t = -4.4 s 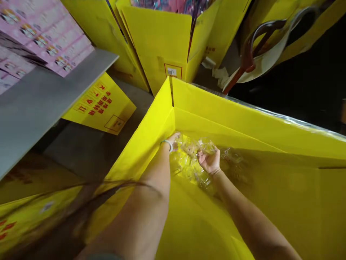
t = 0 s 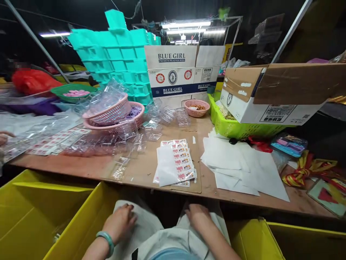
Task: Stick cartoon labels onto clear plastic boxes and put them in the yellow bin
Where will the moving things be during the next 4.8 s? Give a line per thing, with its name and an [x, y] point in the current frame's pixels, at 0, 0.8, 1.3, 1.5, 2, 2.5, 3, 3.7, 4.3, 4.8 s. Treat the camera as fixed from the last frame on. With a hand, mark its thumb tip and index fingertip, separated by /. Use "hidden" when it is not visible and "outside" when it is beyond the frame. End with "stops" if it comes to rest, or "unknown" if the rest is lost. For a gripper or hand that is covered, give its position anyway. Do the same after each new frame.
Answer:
cartoon label sheet: [175, 162] [175, 162] [175, 162] [172, 163] [170, 155] [171, 153] [168, 152] [166, 154] stops
clear plastic box: hidden hidden hidden hidden [182, 118] [182, 118] [182, 118] [182, 118] [182, 118] [187, 127]
left hand: [136, 217]/[135, 212] outside [179, 201]/[185, 203] [174, 173]/[180, 176] [178, 163]/[176, 158] [175, 159]/[176, 156] [175, 159]/[176, 158] [171, 147]/[176, 149] [169, 140]/[173, 142] [178, 121]/[176, 122]
right hand: [192, 210]/[192, 211] outside [187, 178]/[182, 176] [190, 177]/[183, 173] [180, 171]/[181, 165] [183, 168]/[180, 163] [179, 164]/[177, 162] [179, 161]/[176, 147] [182, 119]/[179, 108] [187, 121]/[195, 116]

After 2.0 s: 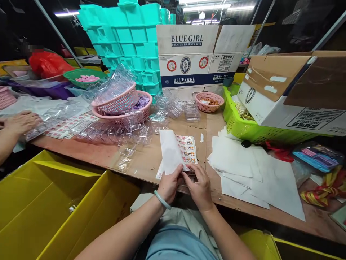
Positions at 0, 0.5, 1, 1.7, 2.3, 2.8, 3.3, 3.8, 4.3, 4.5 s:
clear plastic box: [191, 112] [191, 112] [191, 112] [191, 112] [191, 112] [196, 121] [194, 128] [184, 142] [186, 155] [186, 155]
clear plastic box: hidden hidden hidden hidden hidden [197, 119] [198, 124] [200, 130] stops
cartoon label: hidden hidden hidden [172, 139] hidden hidden hidden [208, 112] [178, 138] [176, 139]
left hand: [183, 164]/[181, 157] [180, 159]/[181, 155] [181, 159]/[182, 157] [177, 147]/[183, 149] [176, 137]/[180, 140] [188, 117]/[184, 117] [181, 114]/[179, 118] [173, 129]/[173, 128] [172, 145]/[175, 142] [171, 145]/[175, 142]
right hand: [185, 172]/[186, 166] [188, 169]/[185, 163] [184, 164]/[182, 161] [184, 162]/[182, 148] [192, 113]/[190, 101] [197, 117]/[207, 111] [198, 125]/[203, 111] [204, 127]/[209, 117] [183, 145]/[184, 151] [182, 146]/[183, 153]

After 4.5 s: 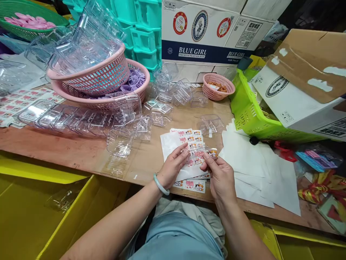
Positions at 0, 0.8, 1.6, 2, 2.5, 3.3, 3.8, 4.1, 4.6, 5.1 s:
clear plastic box: [197, 156] [196, 157] [196, 156] [195, 154] [230, 157] [247, 152] stops
cartoon label: [208, 153] [202, 155] [202, 154] [197, 155] [232, 159] [245, 154] stops
left hand: [188, 151]/[189, 144] [189, 151]/[190, 144] [192, 152]/[191, 144] [196, 156]/[189, 144] [197, 166]/[192, 148] [180, 176]/[187, 179] [192, 168]/[196, 162] [192, 168]/[195, 163] [188, 169]/[191, 164] [189, 168]/[193, 165]
right hand: [205, 154]/[204, 162] [202, 155]/[201, 164] [202, 154]/[202, 164] [214, 156]/[214, 161] [247, 158]/[245, 148] [193, 184]/[186, 175] [192, 173]/[190, 164] [193, 170]/[190, 165] [192, 170]/[189, 166] [191, 171]/[189, 170]

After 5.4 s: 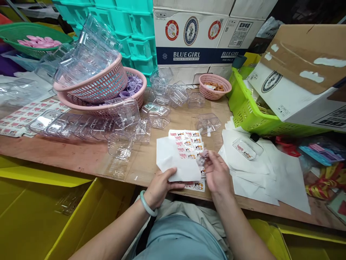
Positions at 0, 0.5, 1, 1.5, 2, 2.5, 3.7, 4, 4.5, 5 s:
cartoon label sheet: [178, 159] [185, 158] [185, 158] [185, 158] [185, 158] [185, 158] [185, 158] [185, 158] [185, 158] [191, 179]
clear plastic box: [208, 123] [208, 123] [206, 122] [194, 136] [187, 148] [190, 154] [189, 153] [201, 160] [275, 161] [275, 161]
clear plastic box: hidden hidden [207, 123] [199, 136] [211, 126] stops
cartoon label: [203, 158] [198, 160] [208, 136] [215, 117] [206, 134] [196, 152] [190, 155] [200, 163] [271, 164] [270, 162]
left hand: [177, 166]/[182, 166] [196, 157]/[200, 161] [200, 136]/[197, 134] [190, 140]/[182, 123] [181, 144]/[180, 136] [181, 149]/[183, 144] [187, 154]/[182, 145] [198, 162]/[195, 149] [177, 159]/[172, 145] [183, 152]/[184, 157]
right hand: [211, 152]/[209, 153] [197, 174]/[202, 156] [214, 123]/[215, 110] [207, 132]/[210, 116] [210, 128]/[216, 119] [197, 151]/[197, 155] [198, 154]/[205, 152] [206, 163]/[209, 147] [266, 162]/[292, 156] [180, 156]/[180, 149]

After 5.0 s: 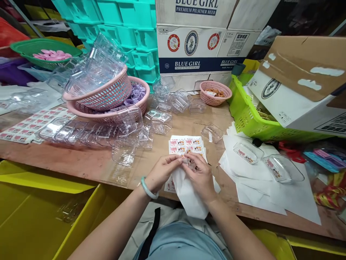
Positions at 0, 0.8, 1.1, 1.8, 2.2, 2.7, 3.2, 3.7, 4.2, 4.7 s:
cartoon label sheet: [194, 186] [196, 186] [195, 185] [190, 169] stops
clear plastic box: [212, 134] [212, 134] [212, 134] [212, 134] [214, 132] [193, 150] [188, 157] [187, 158] [185, 156] [220, 160]
cartoon label: hidden hidden hidden [198, 155] [221, 130] [194, 142] [189, 155] [186, 157] [187, 157] [220, 161]
left hand: [185, 159]/[186, 163] [187, 158]/[182, 160] [188, 157]/[183, 158] [194, 153]/[194, 153] [193, 166]/[193, 157] [187, 151]/[189, 138] [180, 151]/[182, 149] [179, 151]/[182, 149] [184, 157]/[182, 150] [191, 165]/[190, 153]
right hand: [182, 163]/[182, 156] [196, 158]/[197, 155] [198, 156]/[196, 155] [198, 160]/[201, 149] [212, 133]/[219, 127] [202, 163]/[195, 137] [193, 153]/[194, 155] [187, 154]/[190, 159] [191, 155]/[196, 152] [222, 161]/[220, 145]

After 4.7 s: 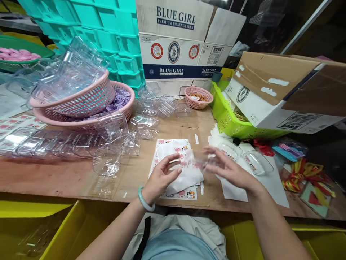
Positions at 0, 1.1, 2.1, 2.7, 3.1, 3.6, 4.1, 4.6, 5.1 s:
cartoon label sheet: [181, 172] [176, 168] [179, 155] [179, 159] [180, 163] [180, 177] stops
clear plastic box: [204, 160] [207, 134] stops
clear plastic box: [182, 110] [182, 110] [182, 110] [182, 110] [182, 110] [182, 110] [182, 110] [186, 120] [153, 147]
clear plastic box: hidden hidden hidden hidden hidden hidden hidden [186, 118] [183, 135]
cartoon label: [204, 160] [207, 134] [207, 134] [207, 134] [207, 134] [207, 134] hidden hidden hidden
cartoon label: hidden hidden hidden hidden [190, 158] [181, 154] [185, 145] [189, 137] [192, 130]
left hand: [178, 167]/[177, 156] [170, 174]/[166, 157] [177, 161]/[181, 153] [179, 167]/[182, 156] [178, 165]/[180, 159] [177, 158]/[181, 160] [172, 153]/[175, 152] [177, 138]/[168, 129] [151, 146]/[149, 142]
right hand: [206, 160]/[204, 145] [188, 165]/[193, 165] [189, 159]/[198, 146] [188, 167]/[188, 158] [197, 159]/[194, 156] [182, 169]/[181, 157] [185, 115]/[188, 101] [187, 120]/[199, 105] [192, 133]/[195, 120]

